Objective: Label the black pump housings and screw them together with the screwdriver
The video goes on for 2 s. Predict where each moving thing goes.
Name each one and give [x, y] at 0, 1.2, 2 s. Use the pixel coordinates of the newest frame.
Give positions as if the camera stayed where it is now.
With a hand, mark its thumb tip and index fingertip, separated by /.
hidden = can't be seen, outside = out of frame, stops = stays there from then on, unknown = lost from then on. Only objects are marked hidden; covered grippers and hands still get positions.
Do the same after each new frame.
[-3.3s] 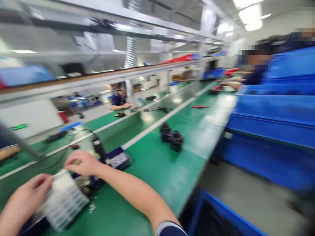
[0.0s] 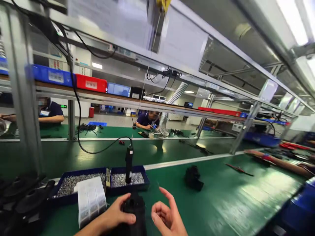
small silver label: [158, 186] [151, 191] [150, 199]
right hand: [154, 210]/[158, 191] [141, 218]/[151, 195] [144, 228]/[150, 203]

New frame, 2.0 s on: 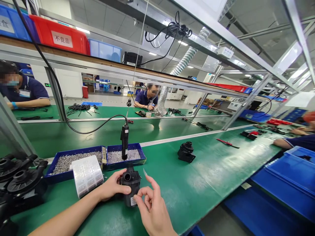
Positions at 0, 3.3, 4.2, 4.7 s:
black pump housing: [131, 186] [123, 217] stops
black pump housing: [187, 152] hidden [134, 194] [134, 195]
small silver label: [145, 172] [149, 174] [141, 211] [140, 211]
right hand: [139, 195]/[145, 176] [148, 189]/[148, 177] [143, 206]/[145, 214] [143, 207]/[144, 213]

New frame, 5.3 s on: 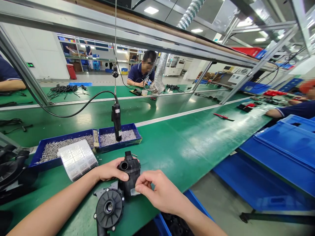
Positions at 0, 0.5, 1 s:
right hand: [137, 187]/[138, 194] [137, 186]/[138, 193] [139, 184]/[142, 180]

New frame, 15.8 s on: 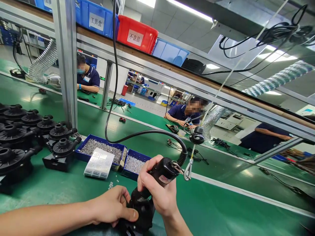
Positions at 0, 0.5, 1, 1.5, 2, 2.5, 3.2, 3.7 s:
black electric screwdriver: [157, 179] [156, 179] [162, 173] [159, 171] [161, 170] [162, 171] [164, 172] [173, 177]
left hand: [138, 218]/[129, 203] [140, 221]/[130, 203] [109, 176]/[113, 177] [113, 176]/[113, 180] [111, 177]/[115, 178] [111, 177]/[115, 174] [107, 182]/[116, 174] [129, 199]/[122, 196]
right hand: [143, 171]/[148, 172] [143, 174]/[147, 171] [147, 162]/[151, 162] [147, 164]/[149, 158] [147, 163]/[149, 159] [150, 161]/[152, 159] [154, 158]/[158, 158] [164, 162]/[168, 161]

